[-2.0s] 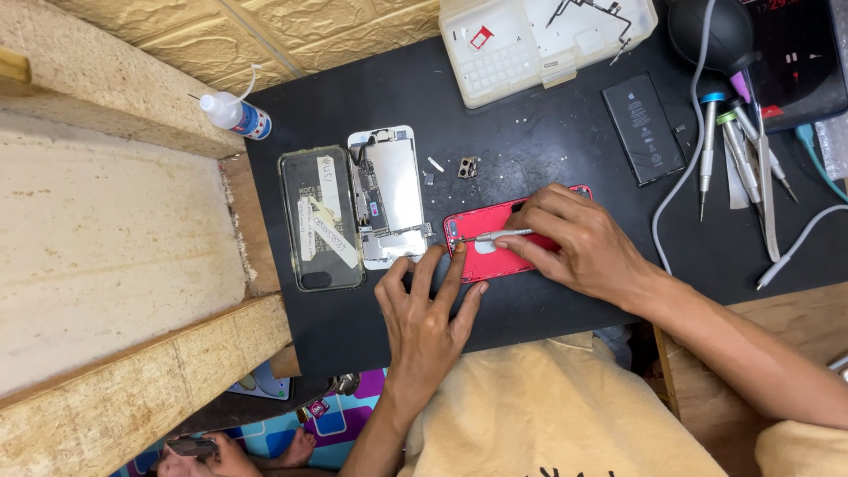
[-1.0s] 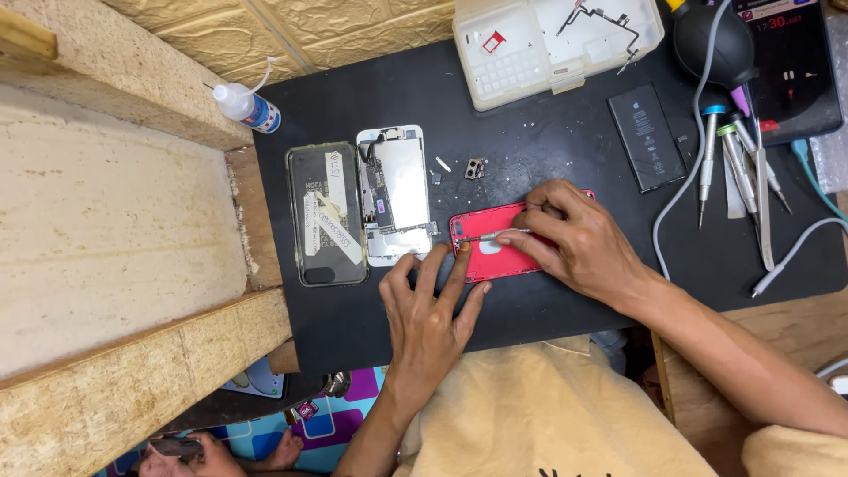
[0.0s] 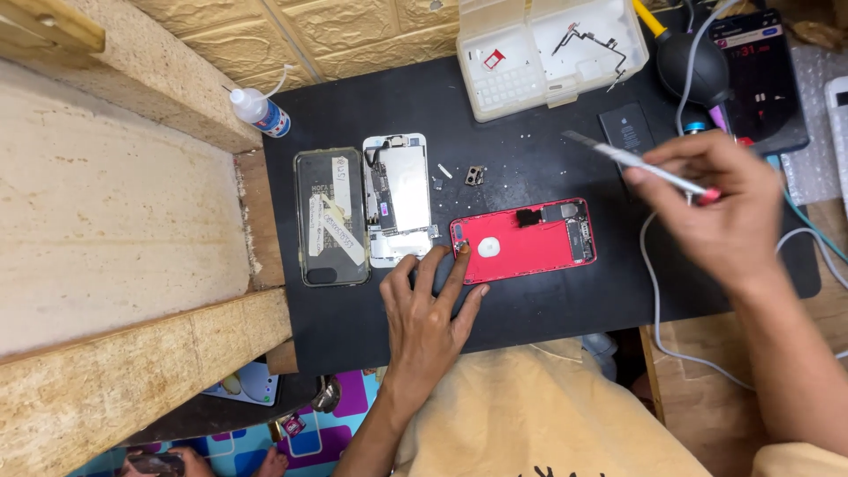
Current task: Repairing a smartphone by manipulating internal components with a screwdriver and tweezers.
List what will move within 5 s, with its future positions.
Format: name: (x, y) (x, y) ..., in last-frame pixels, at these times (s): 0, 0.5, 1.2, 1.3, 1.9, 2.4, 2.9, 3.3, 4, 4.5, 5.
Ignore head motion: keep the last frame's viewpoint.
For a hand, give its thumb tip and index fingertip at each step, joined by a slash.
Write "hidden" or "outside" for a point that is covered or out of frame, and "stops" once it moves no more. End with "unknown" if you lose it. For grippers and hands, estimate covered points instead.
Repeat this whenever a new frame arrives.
red phone rear housing: (523, 241) (521, 243) (522, 244) (523, 242) (520, 242) (522, 240) (522, 241) (522, 241) (524, 244) (526, 249) (526, 271)
silver screwdriver with red cap: (647, 167) (676, 156) (645, 95) (641, 97) (642, 94) (647, 93) (649, 94) (648, 94) (650, 97) (666, 99) (678, 177)
left hand: (483, 285)/(466, 248) (483, 288)/(472, 255) (487, 289)/(476, 254) (486, 284)/(475, 251) (486, 282)/(473, 249) (485, 282)/(472, 249) (485, 282)/(472, 249) (485, 283)/(472, 250) (488, 289)/(469, 239) (506, 284)/(483, 214) (525, 310)/(481, 262)
right hand: (632, 173)/(650, 159) (658, 158)/(666, 157) (622, 99)/(695, 47) (621, 99)/(688, 55) (624, 95)/(688, 56) (632, 90)/(698, 45) (634, 89)/(705, 44) (635, 89)/(704, 46) (638, 91)/(705, 46) (655, 92)/(738, 52) (678, 171)/(728, 145)

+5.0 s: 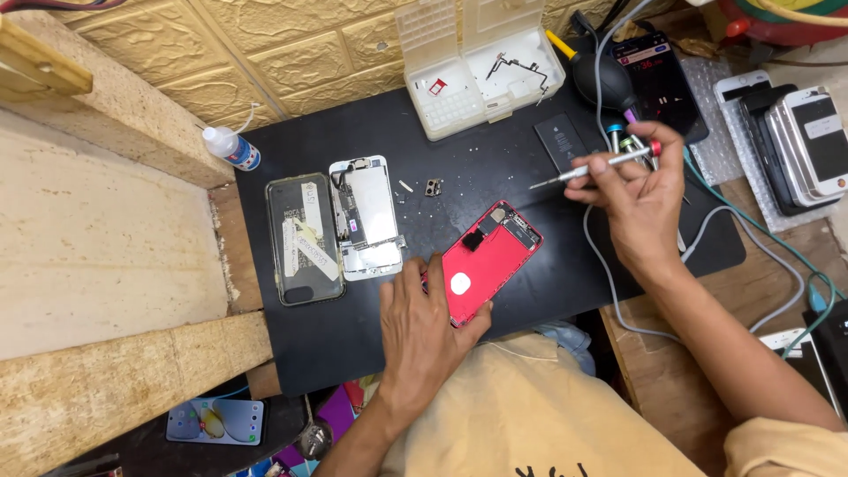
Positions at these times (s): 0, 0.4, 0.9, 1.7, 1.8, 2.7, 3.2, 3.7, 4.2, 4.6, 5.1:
red phone rear housing: (482, 262) (487, 268) (497, 278) (508, 275) stops
silver screwdriver with red cap: (598, 166) (577, 236) (552, 221) (582, 238) (583, 248) (544, 256) (542, 254) stops
left hand: (486, 299)/(441, 259) (503, 306)/(449, 283) (470, 306)/(458, 258) (482, 296)/(480, 280) (484, 298)/(479, 285) (493, 272)/(480, 256) (496, 275)/(484, 248) stops
right hand: (595, 160)/(631, 135) (576, 237)/(609, 227) (556, 223)/(583, 212) (583, 244)/(608, 260) (574, 248)/(602, 263) (539, 248)/(542, 254) (538, 247)/(540, 253) (535, 246)/(536, 250) (527, 246)/(536, 247) (522, 246)/(537, 241) (522, 243)/(531, 242)

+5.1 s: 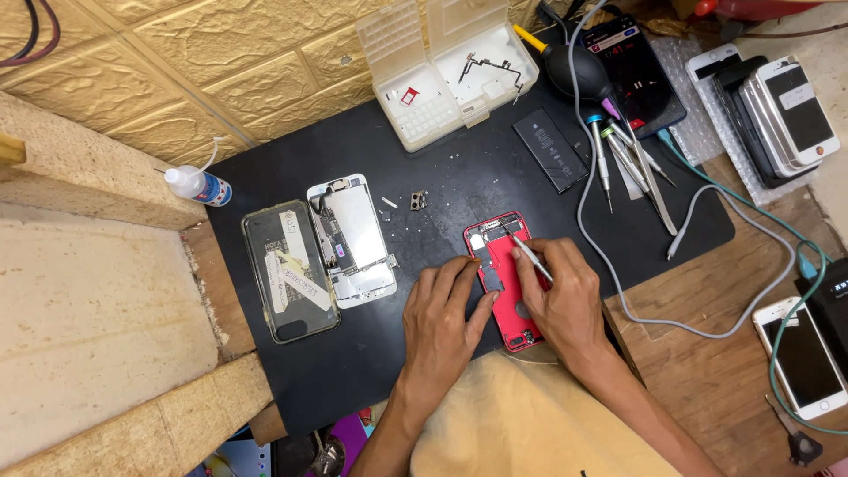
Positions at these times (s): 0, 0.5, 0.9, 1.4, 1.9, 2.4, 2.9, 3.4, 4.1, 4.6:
red phone rear housing: (510, 282) (513, 282) (513, 282) (513, 281) (512, 285) (500, 275) (485, 257) (473, 268) stops
silver screwdriver with red cap: (533, 257) (547, 252) (546, 252) (546, 251) (565, 270) (574, 257) (615, 211) (581, 174) (538, 112) (530, 113)
left hand: (495, 289)/(479, 265) (497, 288)/(480, 264) (496, 289)/(479, 264) (496, 288)/(479, 263) (503, 291)/(481, 257) (544, 327)/(484, 232) (490, 306)/(475, 230) (487, 306)/(445, 249) (469, 312)/(461, 265) (488, 304)/(452, 258)
right hand: (515, 250)/(523, 248) (536, 250)/(537, 245) (533, 249)/(534, 244) (531, 247)/(533, 244) (558, 269)/(553, 261) (576, 260)/(566, 249) (605, 220)/(599, 204) (566, 188)/(567, 185) (520, 126)/(567, 64) (515, 125)/(561, 68)

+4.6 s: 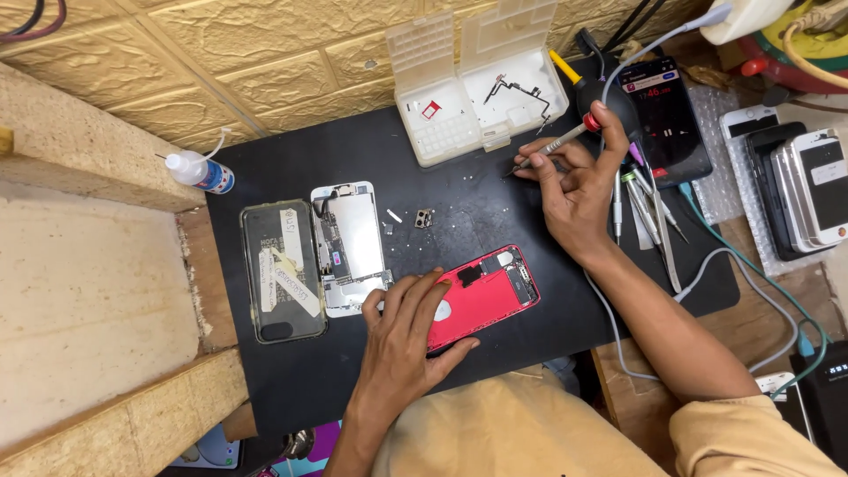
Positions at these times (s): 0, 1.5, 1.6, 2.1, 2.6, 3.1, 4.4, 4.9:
silver screwdriver with red cap: (553, 147) (561, 138) (561, 138) (561, 155) (561, 255) (566, 252) (548, 258) (551, 254)
left hand: (478, 336)/(448, 284) (476, 336)/(448, 285) (477, 336)/(448, 286) (460, 319)/(454, 286) (467, 326)/(443, 274) (467, 321)/(440, 273) (447, 331)/(408, 283) (445, 327)/(408, 283)
right hand: (535, 156)/(593, 107) (539, 144)/(601, 97) (540, 144)/(602, 97) (543, 157)/(610, 112) (548, 258)/(606, 219) (552, 254)/(606, 223) (537, 259)/(577, 230) (536, 256)/(576, 225)

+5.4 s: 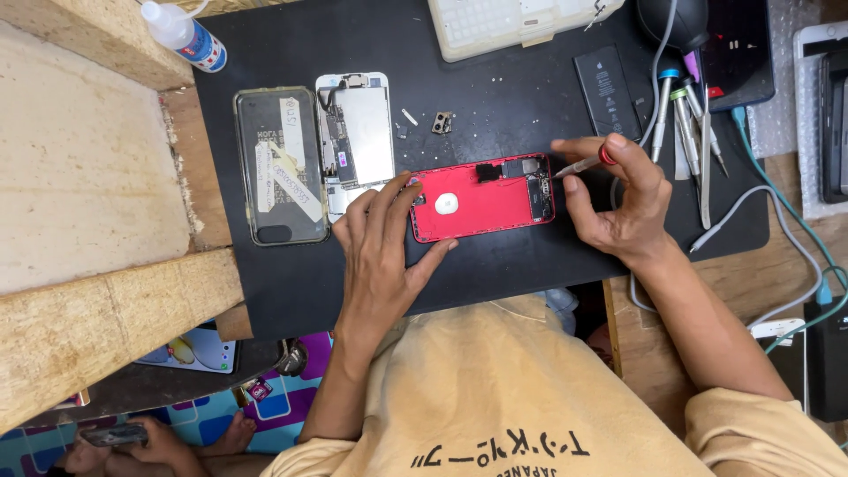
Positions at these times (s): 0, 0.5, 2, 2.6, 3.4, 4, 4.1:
silver screwdriver with red cap: (582, 166) (652, 102) (617, 44) (615, 44) (616, 46) (607, 184) (605, 181)
right hand: (563, 167)/(609, 130) (624, 99)/(730, 53) (599, 47)/outside (584, 47)/outside (584, 50)/outside (577, 184)/(661, 151) (575, 182)/(657, 148)

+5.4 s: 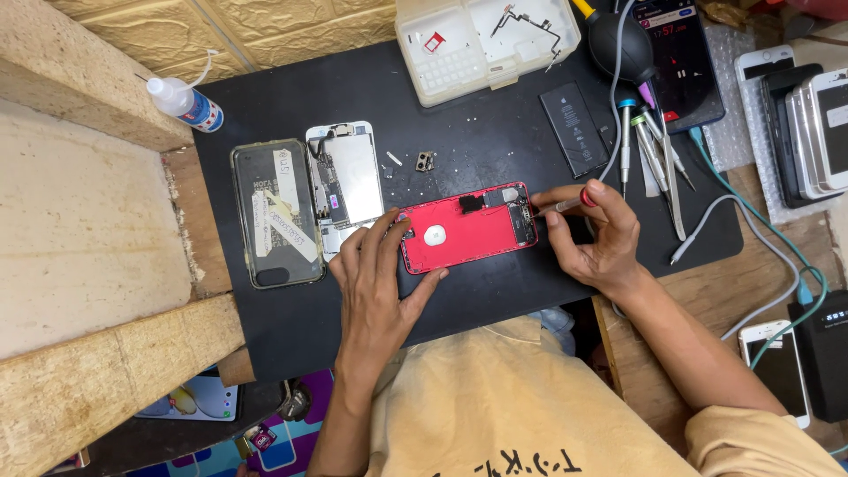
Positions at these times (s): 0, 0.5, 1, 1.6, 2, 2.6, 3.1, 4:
silver screwdriver with red cap: (562, 207) (560, 206) (574, 198) (576, 115) (569, 114) (577, 116) (576, 116) (597, 193)
right hand: (549, 209)/(592, 174) (547, 207)/(586, 177) (555, 205)/(613, 162) (557, 121)/(622, 67) (551, 121)/(612, 68) (559, 120)/(623, 68) (558, 121)/(624, 69) (581, 197)/(659, 154)

